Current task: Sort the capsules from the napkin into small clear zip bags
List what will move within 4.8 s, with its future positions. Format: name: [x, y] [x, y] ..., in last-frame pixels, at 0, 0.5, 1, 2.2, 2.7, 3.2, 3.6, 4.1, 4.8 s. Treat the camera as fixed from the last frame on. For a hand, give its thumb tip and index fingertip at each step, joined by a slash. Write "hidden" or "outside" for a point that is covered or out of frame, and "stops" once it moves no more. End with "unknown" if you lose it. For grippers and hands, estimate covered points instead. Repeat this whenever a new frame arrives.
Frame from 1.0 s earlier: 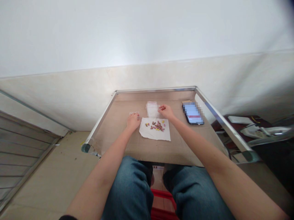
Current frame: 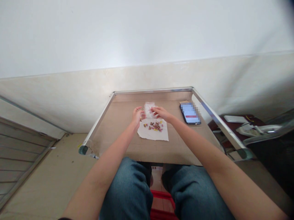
small clear zip bag: [147, 112] [150, 112] [151, 113] [150, 114] [151, 114] [153, 113] [153, 113] [155, 109] [158, 106]
left hand: [144, 113]/[141, 108] [145, 108]/[142, 107] [152, 107]/[152, 110] [150, 107]/[150, 110] [149, 108]/[150, 112] [151, 111]/[150, 116] [151, 110]/[151, 113] [147, 108]/[148, 110] [155, 103]/[154, 101]
right hand: [151, 109]/[150, 112] [154, 106]/[154, 109] [152, 103]/[150, 111] [150, 110]/[148, 112] [151, 110]/[148, 108] [158, 108]/[156, 107] [151, 117]/[149, 116] [155, 105]/[152, 108] [164, 99]/[159, 102]

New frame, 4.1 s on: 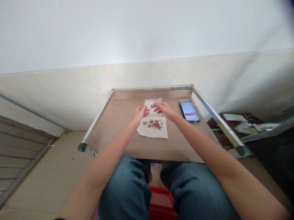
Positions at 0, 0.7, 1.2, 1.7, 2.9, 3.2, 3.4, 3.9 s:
small clear zip bag: [154, 106] [157, 103] [153, 107] [154, 108] [145, 100] stops
left hand: [146, 106]/[148, 108] [155, 101]/[153, 98] [151, 103]/[147, 99] [147, 103]/[147, 101] [142, 105]/[143, 100] stops
right hand: [154, 103]/[151, 106] [164, 97]/[159, 100] [159, 101]/[160, 107] [160, 102]/[164, 109] [149, 129]/[150, 129] [149, 129]/[151, 129] [150, 129]/[151, 129] [150, 123]/[151, 123]

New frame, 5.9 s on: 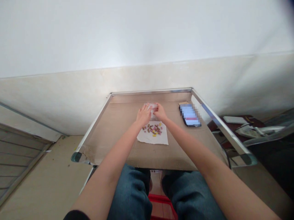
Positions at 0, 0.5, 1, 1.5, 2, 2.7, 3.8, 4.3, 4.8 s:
left hand: [151, 113]/[153, 107] [152, 115]/[151, 109] [152, 116]/[150, 109] [146, 110]/[145, 106] [144, 109]/[141, 106] [136, 112]/[137, 113] [135, 115]/[135, 116] stops
right hand: [154, 112]/[154, 103] [155, 113]/[155, 105] [155, 113]/[156, 109] [155, 110]/[155, 107] [155, 108]/[156, 105] [171, 108]/[171, 107] stops

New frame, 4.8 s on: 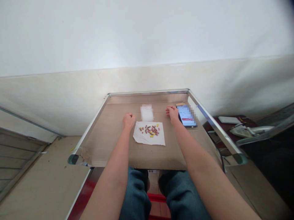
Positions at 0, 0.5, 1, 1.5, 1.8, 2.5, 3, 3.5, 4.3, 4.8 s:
left hand: [132, 116]/[134, 119] [132, 116]/[133, 118] [133, 116]/[134, 119] [132, 116]/[133, 118] [132, 116]/[133, 117] [137, 112]/[137, 114] [165, 144]/[161, 135] [166, 139]/[160, 131] [161, 140]/[152, 131] [161, 141]/[153, 131]
right hand: [167, 108]/[167, 107] [167, 108]/[167, 107] [168, 108]/[167, 107] [167, 108]/[167, 107] [167, 108]/[167, 107] [163, 106]/[162, 106] [148, 156]/[141, 142] [145, 153]/[140, 137] stops

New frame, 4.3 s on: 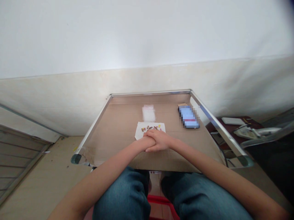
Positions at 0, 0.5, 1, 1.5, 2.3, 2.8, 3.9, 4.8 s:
left hand: [163, 141]/[154, 132] [163, 142]/[154, 131] [165, 138]/[156, 129] [167, 138]/[157, 129] [166, 136]/[156, 128] [165, 138]/[155, 129] unknown
right hand: [147, 153]/[144, 138] [147, 152]/[144, 137] [147, 152]/[144, 137] [147, 151]/[144, 137] [147, 149]/[144, 136] [146, 149]/[144, 136] [148, 138]/[145, 134] [155, 111]/[156, 111]

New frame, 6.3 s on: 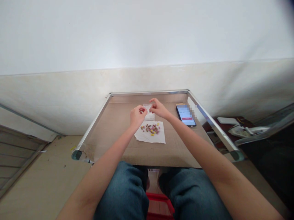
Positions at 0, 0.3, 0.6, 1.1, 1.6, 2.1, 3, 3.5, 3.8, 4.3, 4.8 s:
small clear zip bag: [148, 112] [149, 114] [149, 115] [149, 115] [149, 116] [149, 116] [149, 116] [149, 116] [149, 118] [149, 116] [149, 115]
yellow capsule: [158, 125] [158, 125] [158, 125] [158, 125] [158, 125] [158, 125] [157, 125] [155, 121] [152, 119] [147, 118] [147, 117]
left hand: [146, 110]/[146, 111] [155, 119]/[150, 106] [157, 121]/[152, 110] [155, 120]/[150, 112] [153, 124]/[149, 114] [152, 123]/[149, 114] [152, 124]/[149, 115] [153, 125]/[150, 115] [154, 125]/[152, 116] [153, 122]/[150, 113] [152, 120]/[149, 113]
right hand: [151, 110]/[149, 103] [153, 111]/[148, 109] [152, 115]/[147, 108] [153, 115]/[151, 112] [158, 125]/[157, 124] [159, 126]/[158, 126] [158, 127]/[158, 127] [156, 122]/[156, 122] [153, 119]/[152, 120] [159, 124]/[158, 123] [160, 125]/[159, 125]

